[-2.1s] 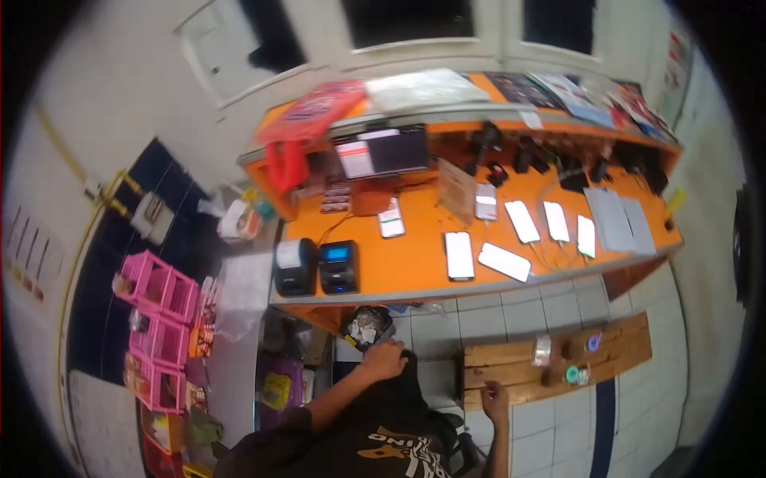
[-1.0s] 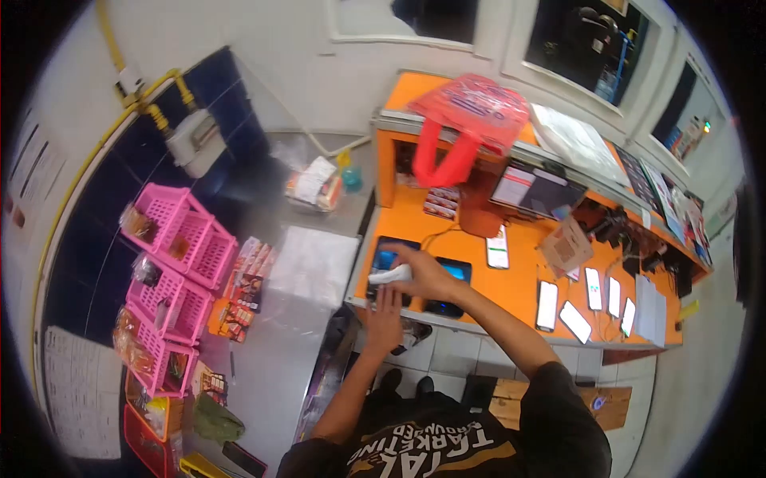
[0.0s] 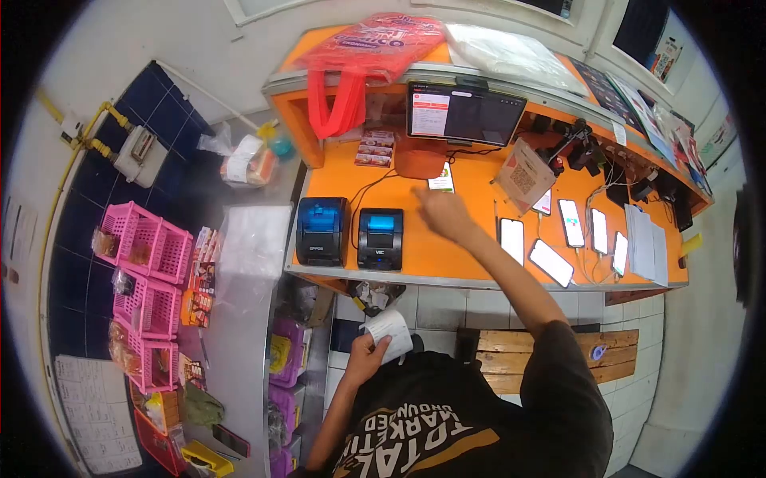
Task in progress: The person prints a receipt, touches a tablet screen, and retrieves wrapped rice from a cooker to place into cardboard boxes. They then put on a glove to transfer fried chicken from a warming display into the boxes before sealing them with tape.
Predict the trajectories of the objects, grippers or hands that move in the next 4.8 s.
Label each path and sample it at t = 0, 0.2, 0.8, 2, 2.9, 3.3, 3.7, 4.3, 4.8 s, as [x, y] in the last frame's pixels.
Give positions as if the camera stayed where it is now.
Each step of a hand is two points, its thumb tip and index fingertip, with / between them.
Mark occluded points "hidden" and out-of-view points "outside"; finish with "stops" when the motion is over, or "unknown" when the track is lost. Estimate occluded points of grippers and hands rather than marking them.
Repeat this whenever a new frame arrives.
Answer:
white paper receipt: [389, 332] [377, 344] [371, 345] [364, 360] outside [258, 477] outside outside hidden
left hand: [389, 339]/[391, 335] [376, 346]/[379, 340] [371, 351]/[374, 346] [365, 366]/[368, 360] outside outside outside outside unknown
right hand: [423, 212]/[417, 193] [444, 171]/[432, 139] [453, 158]/[436, 123] [396, 276]/[399, 267] outside/[211, 474] outside/[200, 461] outside/[204, 468] outside unknown

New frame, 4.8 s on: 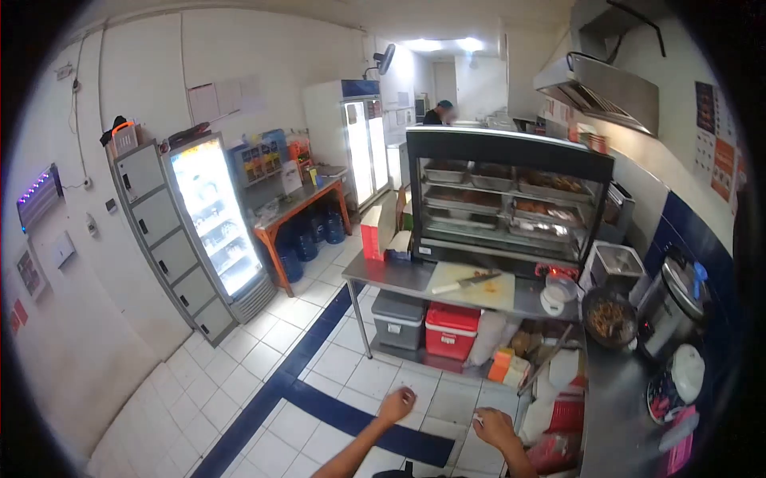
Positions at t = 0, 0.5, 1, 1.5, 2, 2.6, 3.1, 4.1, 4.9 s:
white paper receipt: [396, 385] [383, 197] [384, 200] hidden hidden hidden hidden hidden hidden
red and white cardboard box: [375, 233] [375, 233] [375, 233] [375, 207] [451, 231] [589, 343] [636, 336] [624, 359] [624, 359]
red and white cardboard box: hidden hidden hidden hidden hidden hidden [630, 401] [638, 380] [638, 380]
blue rice scoop: [699, 276] [699, 276] [699, 276] [699, 276] [699, 276] [699, 276] [699, 276] [701, 275] [706, 367]
left hand: [415, 395]/[412, 395] [383, 204]/[375, 205] [380, 202]/[379, 206] [363, 194]/[364, 196] [439, 231]/[444, 234] [594, 319]/[593, 327] [643, 290]/[646, 303] [651, 301]/[652, 311] [674, 250]/[677, 238]
right hand: [474, 421]/[477, 413] [402, 237]/[403, 233] [380, 208]/[387, 208] [379, 216]/[391, 206] [445, 235]/[465, 227] [587, 356]/[596, 356] [654, 396]/[656, 394] [695, 288]/[699, 290] [695, 371]/[697, 376]

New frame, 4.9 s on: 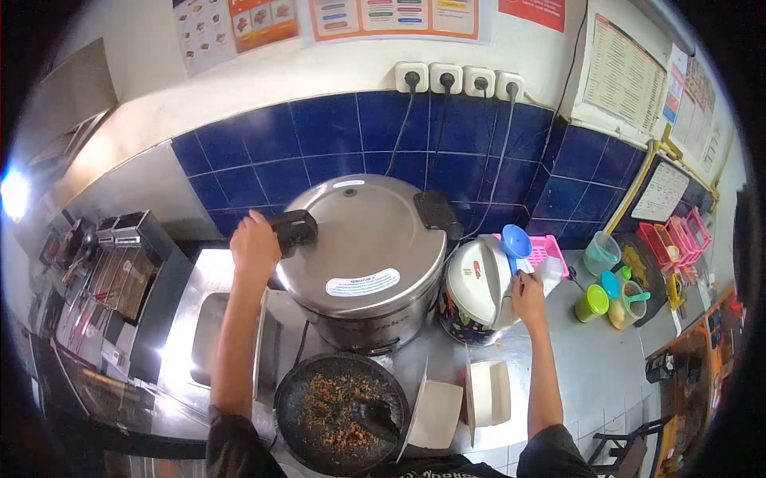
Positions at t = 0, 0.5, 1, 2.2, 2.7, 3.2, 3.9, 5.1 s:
red and white cardboard box: [488, 393] [488, 393] [488, 393] [488, 393] [488, 393] [488, 393] [488, 393] [474, 424]
large steel rice cooker lid: [359, 239] [355, 232] hidden [478, 134] [445, 130] [345, 214] [357, 246] [357, 246]
paper-wrapped rice ball: hidden hidden [379, 261] [388, 259] [356, 226] [237, 316] [435, 382] hidden
paper-wrapped rice ball: hidden hidden [352, 277] hidden [345, 258] [264, 357] [409, 404] [424, 454]
left hand: [269, 235]/[251, 212] [264, 197]/[263, 195] unknown
right hand: [516, 278]/[521, 271] [450, 235]/[462, 199] unknown

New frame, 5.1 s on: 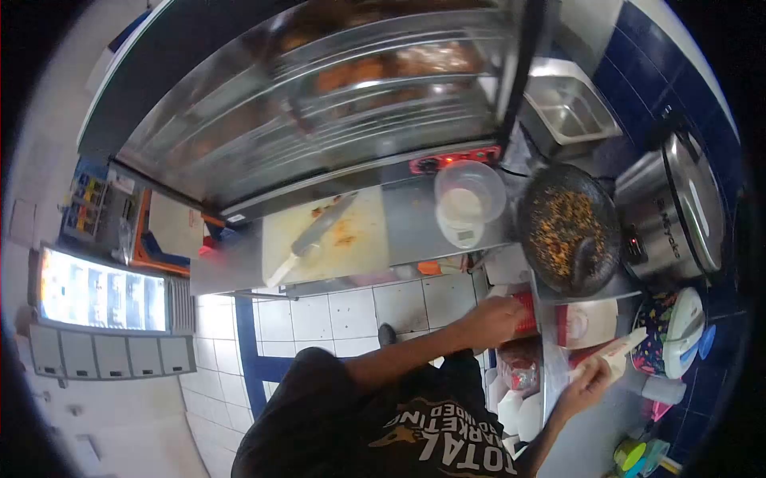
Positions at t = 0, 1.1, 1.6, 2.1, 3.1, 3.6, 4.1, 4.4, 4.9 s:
sliding glass door: [413, 78] [413, 78] [413, 78] [413, 78] [253, 113] [236, 131] [228, 135] stops
fried chicken piece: hidden hidden hidden hidden hidden hidden [385, 57] [391, 47] [616, 247]
left hand: [509, 325]/[517, 312] [306, 262]/[306, 262] [391, 249]/[392, 245] [430, 247]/[432, 241] [261, 161]/[260, 152] [205, 192]/[196, 191] [225, 197]/[219, 194] [284, 202]/[281, 197] [368, 233]/[368, 224]
right hand: [592, 365]/[597, 360] [325, 210]/[313, 219] [402, 178]/[385, 183] [442, 167]/[411, 165] [462, 79]/[468, 70] [340, 71]/[374, 77] [374, 63]/[392, 60] [385, 52]/[398, 43] [616, 243]/[623, 251]

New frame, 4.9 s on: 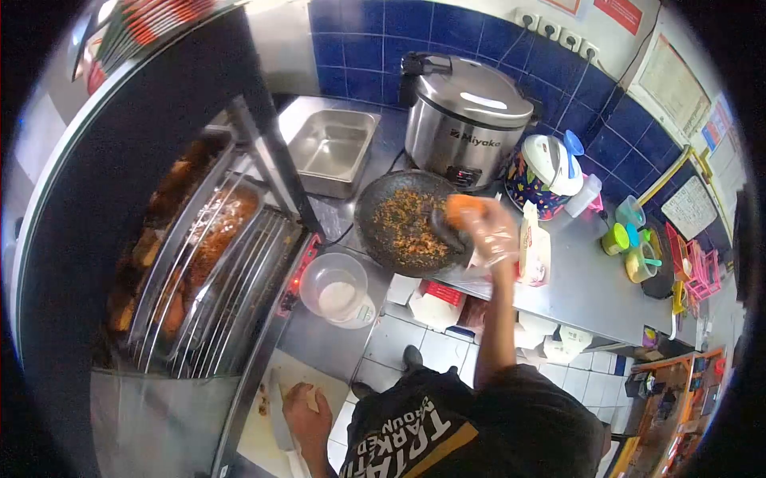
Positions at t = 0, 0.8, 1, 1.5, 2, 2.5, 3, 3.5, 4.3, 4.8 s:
metal chicken tray: [201, 261] [201, 261] [199, 267] [217, 290] [211, 295] [213, 299] [216, 271] [221, 287] [213, 296] [215, 299]
fried chicken piece: [463, 212] [498, 245] stops
fried chicken piece: hidden hidden hidden [197, 330] [205, 330] [263, 212] [568, 229] hidden hidden hidden
fried chicken piece: hidden hidden hidden hidden hidden [197, 301] [197, 301] [197, 301] [197, 351] [198, 369]
fried chicken piece: hidden hidden hidden hidden hidden hidden [209, 251] [209, 251] [209, 251] [197, 302]
left hand: [316, 393]/[309, 389] [327, 395]/[318, 390] [300, 401]/[292, 394] [212, 377]/[226, 381] [207, 383]/[223, 391] [213, 386]/[222, 384] [207, 383]/[222, 388] stops
right hand: [461, 211]/[469, 205] [240, 295]/[225, 275] [213, 289]/[206, 280] [249, 284]/[240, 278] [216, 328]/[193, 305] [269, 215]/[280, 197] [564, 224]/[577, 228] [487, 192]/[486, 178] [199, 333]/[213, 305] [207, 309]/[205, 268]

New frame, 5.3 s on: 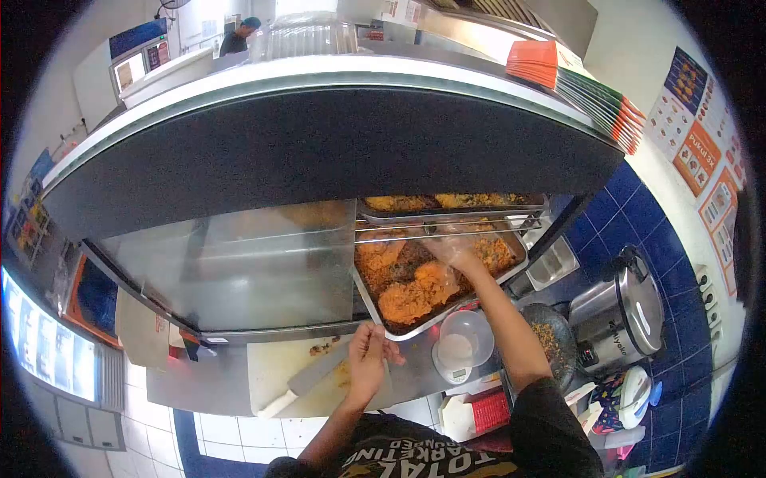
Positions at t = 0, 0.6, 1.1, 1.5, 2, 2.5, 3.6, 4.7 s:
metal chicken tray: [437, 272] [435, 270] [436, 271] [436, 269] [439, 271] [442, 248] [438, 238] [438, 238]
fried chicken piece: [378, 253] [378, 253] [378, 258] [429, 265] [483, 270] [483, 270] hidden hidden
left hand: [380, 326]/[384, 337] [379, 326]/[382, 336] [380, 329]/[383, 336] [380, 328]/[384, 339] [375, 317]/[379, 325] [380, 276]/[378, 281] [300, 386]/[291, 378] [181, 312]/[164, 295]
right hand: [415, 237]/[431, 226] [430, 262]/[449, 240] [390, 247]/[412, 257] [441, 262]/[452, 272] [516, 244]/[519, 264] [507, 242]/[506, 247] [399, 385]/[381, 377] [412, 429]/[409, 423]

